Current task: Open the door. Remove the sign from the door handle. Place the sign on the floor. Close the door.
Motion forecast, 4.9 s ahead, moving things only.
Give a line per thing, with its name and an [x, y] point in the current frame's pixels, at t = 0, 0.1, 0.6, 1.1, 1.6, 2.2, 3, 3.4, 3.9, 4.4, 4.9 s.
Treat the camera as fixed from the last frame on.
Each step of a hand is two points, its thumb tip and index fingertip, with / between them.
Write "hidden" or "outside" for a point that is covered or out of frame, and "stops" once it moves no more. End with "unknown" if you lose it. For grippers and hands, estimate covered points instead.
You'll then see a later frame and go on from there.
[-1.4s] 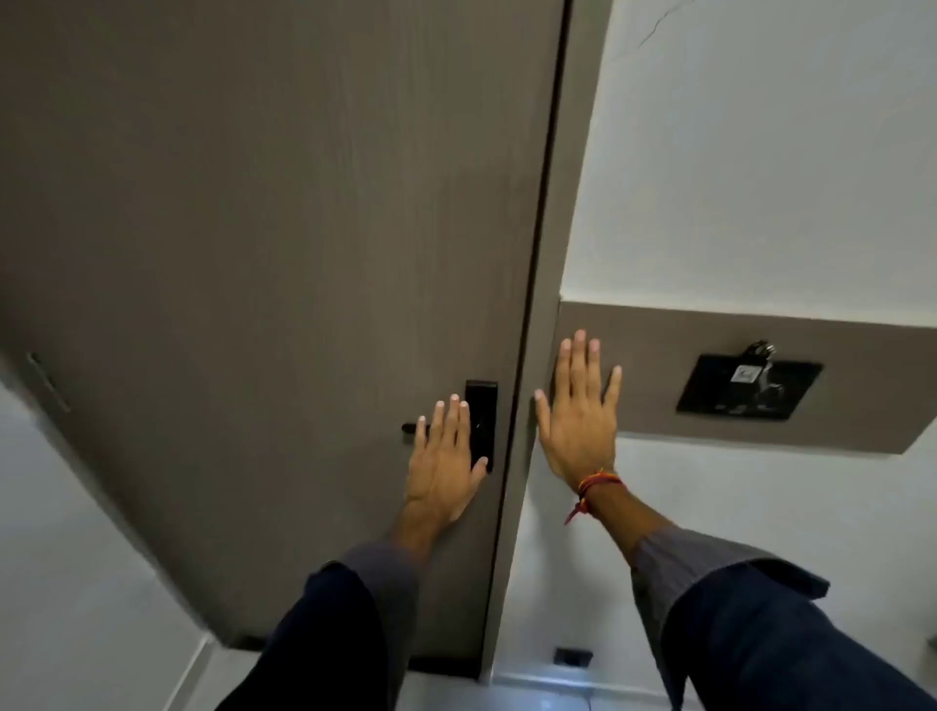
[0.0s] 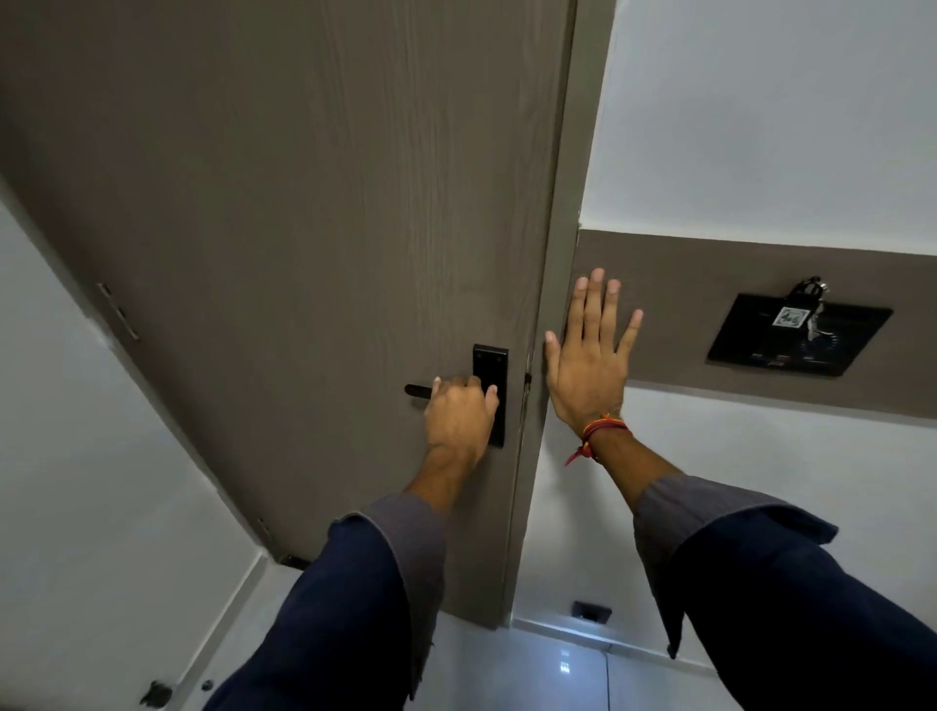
brown wooden door with black lever handle: [337, 301] [330, 302] [347, 322] [323, 364] [292, 403] [263, 421] [279, 380] [279, 380] hidden hidden hidden
white door hanger sign: hidden hidden [747, 504] [747, 504] [747, 504] [587, 647] [526, 466] [805, 541] outside outside outside
left hand: [491, 389]/[471, 396] [490, 394]/[469, 411] [481, 422]/[455, 438] [434, 512]/[403, 472] [405, 567]/[351, 543] [402, 610]/[321, 581] [522, 500]/[461, 482] [715, 537]/[715, 547] outside outside [891, 575]/[877, 541]
right hand: [555, 328]/[594, 280] [554, 332]/[594, 283] [558, 349]/[588, 294] [551, 370]/[576, 311] [502, 416]/[515, 344] [421, 489]/[426, 505] [457, 391]/[479, 409] [734, 491]/[740, 508] outside outside outside/[911, 526]

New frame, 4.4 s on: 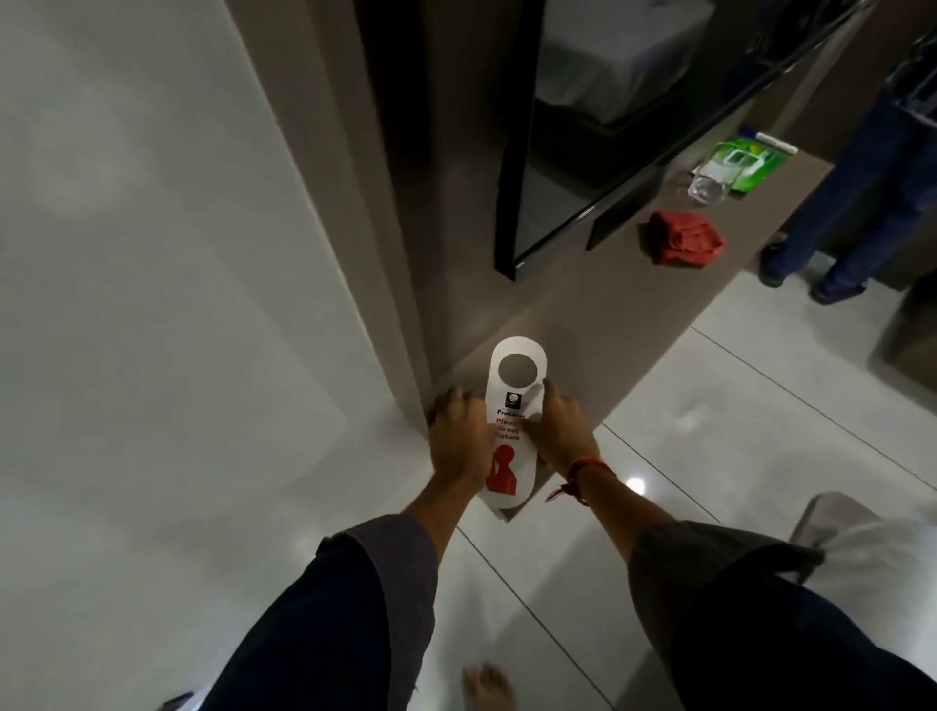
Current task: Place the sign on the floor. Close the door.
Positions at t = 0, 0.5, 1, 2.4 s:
white door hanger sign: [511, 422] [464, 535] hidden hidden
left hand: [503, 415]/[483, 409] outside unknown
right hand: [513, 416]/[531, 389] [22, 686]/outside unknown

